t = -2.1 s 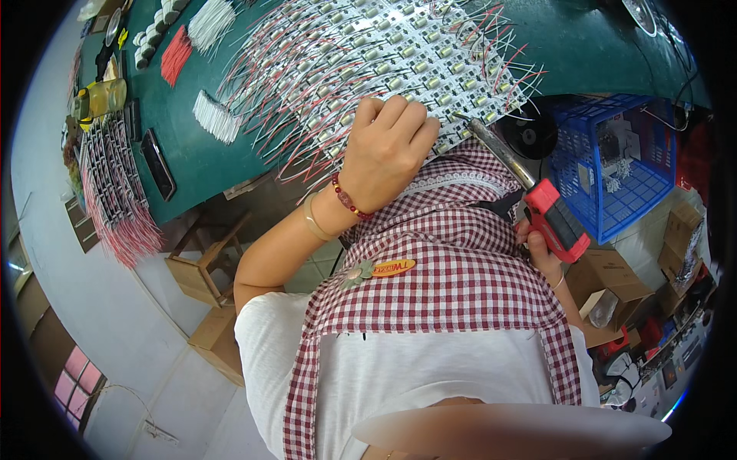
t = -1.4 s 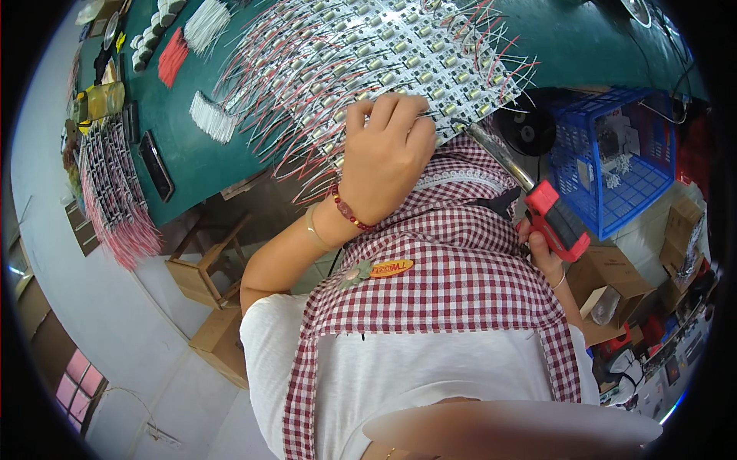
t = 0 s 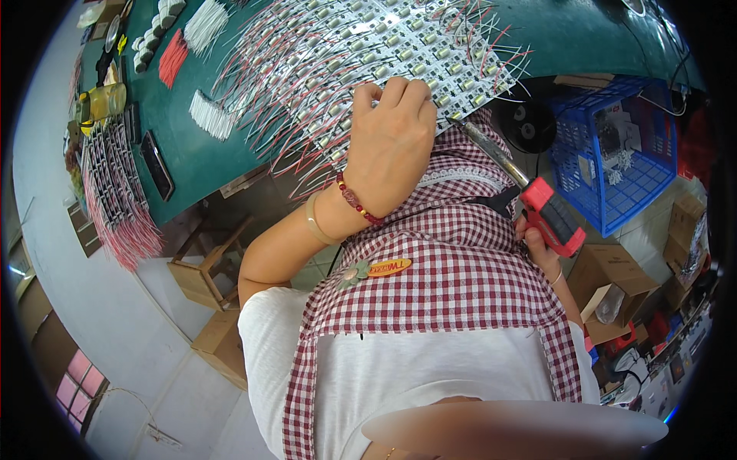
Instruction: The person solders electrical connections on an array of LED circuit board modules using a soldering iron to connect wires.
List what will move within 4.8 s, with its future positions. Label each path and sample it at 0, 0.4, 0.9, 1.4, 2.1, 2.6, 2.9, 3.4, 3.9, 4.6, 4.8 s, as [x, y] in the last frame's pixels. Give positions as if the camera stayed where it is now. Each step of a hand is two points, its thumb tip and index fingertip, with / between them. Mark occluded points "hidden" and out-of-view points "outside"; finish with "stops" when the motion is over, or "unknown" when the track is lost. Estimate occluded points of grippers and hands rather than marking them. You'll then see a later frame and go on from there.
red soldering gun: [541, 205] [545, 200] [592, 116] [594, 87] [617, 76] [613, 62] [611, 53] outside outside outside outside
small bunch of red wires: hidden hidden hidden hidden [156, 50] [144, 58] [179, 50] outside outside hidden hidden
left hand: [425, 124]/[424, 119] [421, 123]/[421, 118] [272, 82]/[265, 73] [178, 52]/[175, 50] [156, 51]/[155, 48] [143, 59]/[149, 52] [163, 48]/[169, 41] outside outside [379, 15]/[396, 12] [395, 37]/[407, 27]
right hand: [520, 229]/[519, 222] [521, 228]/[519, 216] [595, 141]/[560, 119] [602, 112]/[559, 90] [625, 104]/[578, 79] unknown

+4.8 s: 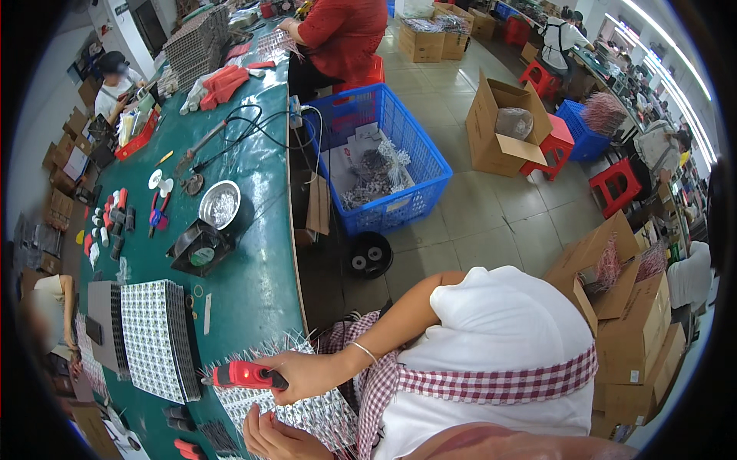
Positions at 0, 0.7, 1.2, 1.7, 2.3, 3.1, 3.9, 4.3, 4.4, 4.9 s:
red soldering gun: [243, 375] [261, 377] [253, 368] [243, 341] [239, 335] [220, 339] [237, 384] [231, 378] [229, 378] [247, 377]
small bunch of red wires: hidden [301, 415] [289, 415] [244, 450] [245, 459] [236, 432] [274, 404] [273, 404] [271, 404] [279, 399]
left hand: [269, 415]/[266, 410] [303, 421]/[299, 417] [296, 428]/[286, 423] [246, 455]/[247, 453] outside/[248, 459] [238, 435]/[236, 429] [278, 407]/[281, 404] [275, 409]/[274, 408] [275, 409]/[273, 407] [282, 406]/[283, 402]
right hand: [278, 400]/[247, 373] [292, 412]/[283, 401] [291, 396]/[269, 379] [275, 366]/[258, 351] [269, 360]/[254, 344] [247, 359]/[236, 348] [273, 402]/[262, 396] [265, 402]/[251, 386] [263, 404]/[249, 386] [283, 396]/[268, 385]

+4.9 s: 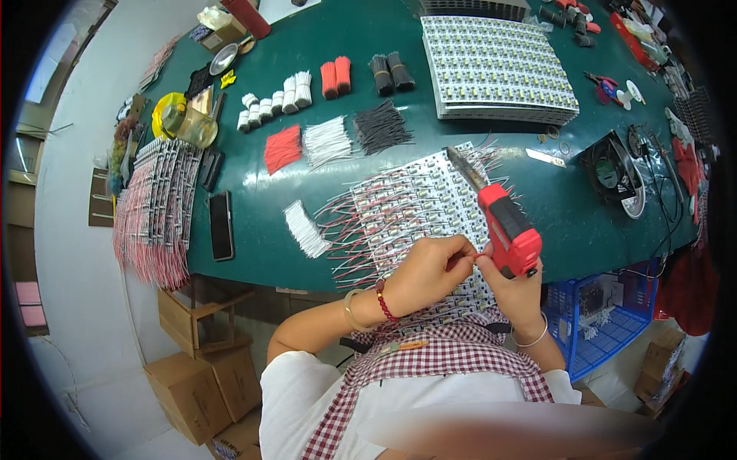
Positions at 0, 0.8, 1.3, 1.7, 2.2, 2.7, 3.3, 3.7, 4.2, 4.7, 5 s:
red soldering gun: [502, 219] [519, 210] [526, 206] [544, 200] [500, 186] [503, 188] [503, 190] [503, 192] [504, 190] [528, 186] [512, 193]
small bunch of red wires: [476, 255] [481, 254] [483, 251] [400, 165] [419, 170] stops
left hand: [470, 261]/[470, 259] [476, 258]/[476, 253] [468, 248]/[474, 244] [394, 168]/[397, 163] [410, 178]/[414, 169] [409, 171]/[420, 161] stops
right hand: [478, 260]/[491, 243] [491, 253]/[497, 224] [503, 246]/[504, 220] [534, 225]/[529, 211] [491, 214]/[493, 219] [492, 216]/[496, 217] [488, 219]/[494, 215] [487, 221]/[493, 218] [488, 219]/[494, 218] [508, 216]/[509, 210] [500, 219]/[501, 221]

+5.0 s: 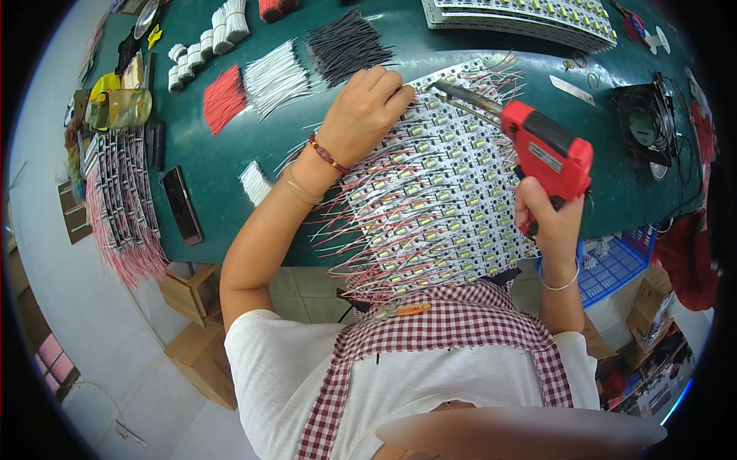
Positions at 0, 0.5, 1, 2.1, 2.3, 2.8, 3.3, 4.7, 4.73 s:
red soldering gun: [539, 144] [520, 141] [643, 192] [548, 150] [522, 134] [517, 138] [555, 141] [543, 159] [544, 159]
small bunch of red wires: [412, 99] [412, 99] [423, 98] [413, 98] [414, 97] [415, 97] [415, 97] [422, 116] [422, 116]
left hand: [398, 105]/[410, 94] [399, 104]/[411, 93] [402, 105]/[415, 96] [387, 104]/[407, 93] [397, 104]/[409, 93] [396, 102]/[411, 94] [398, 102]/[411, 93] [407, 120]/[418, 109] [407, 121]/[418, 109]
right hand: [523, 178]/[524, 178] [505, 176]/[509, 177] [630, 211]/[614, 179] [537, 183]/[538, 173] [504, 169]/[508, 169] [502, 170]/[507, 174] [535, 173]/[532, 156] [521, 191]/[525, 190] [523, 192]/[526, 190]

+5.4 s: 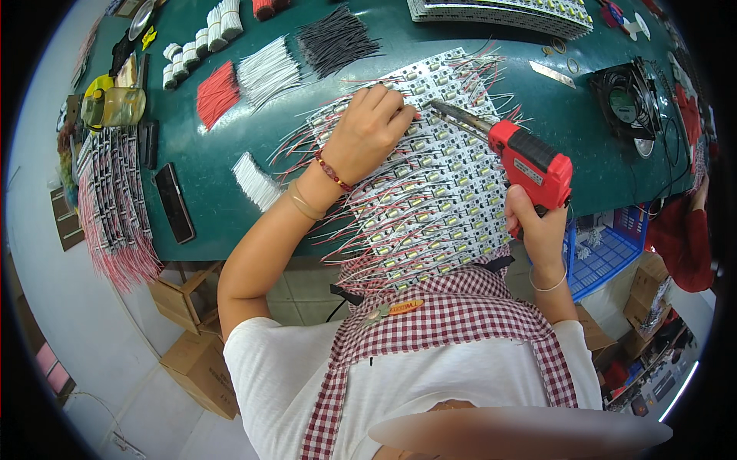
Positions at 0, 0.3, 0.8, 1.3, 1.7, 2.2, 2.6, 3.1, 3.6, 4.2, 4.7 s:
red soldering gun: [523, 158] [515, 159] [514, 158] [523, 159] [514, 164] [509, 165] [525, 166] [510, 169] [518, 167] [543, 187] [520, 189]
right hand: [507, 188]/[511, 185] [505, 188]/[505, 189] [500, 190]/[506, 185] [506, 189]/[509, 190] [497, 194]/[502, 189] [494, 198]/[501, 194] [502, 198]/[508, 191] [491, 199]/[500, 198] [496, 198]/[504, 189] [520, 213]/[518, 206] [500, 217]/[504, 209]

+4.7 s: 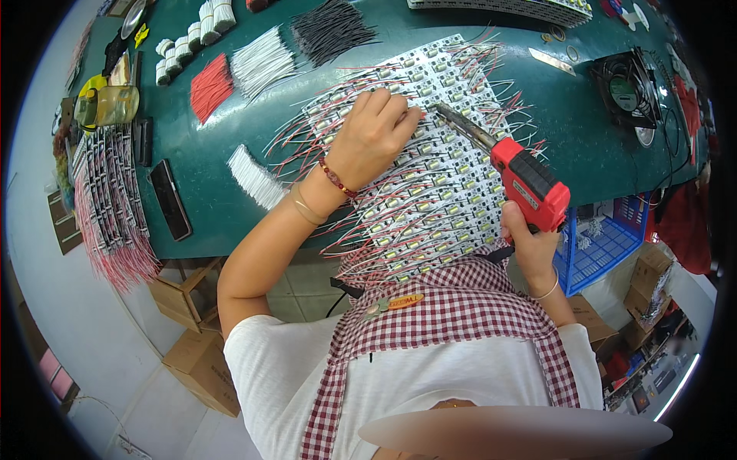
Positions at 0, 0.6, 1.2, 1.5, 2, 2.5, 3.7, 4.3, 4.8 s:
red soldering gun: [522, 176] [523, 179] [520, 180] [517, 181] [525, 185] [522, 186] [532, 197] [523, 200] [523, 202]
small bunch of red wires: [421, 115] [422, 115] [421, 115] [422, 116] [422, 115] [422, 118] [424, 131] stops
left hand: [406, 127]/[414, 114] [407, 126]/[414, 114] [406, 126]/[416, 115] [406, 127]/[416, 115] [408, 127]/[413, 117] [407, 126]/[414, 114] [402, 136]/[413, 128] [408, 140]/[424, 128] [412, 140]/[424, 128]
right hand: [502, 205]/[506, 197] [499, 208]/[506, 193] [498, 210]/[504, 198] [495, 211]/[502, 201] [499, 213]/[507, 201] [499, 216]/[506, 202] [507, 226]/[514, 209] [499, 227]/[505, 207] [497, 229]/[505, 213]

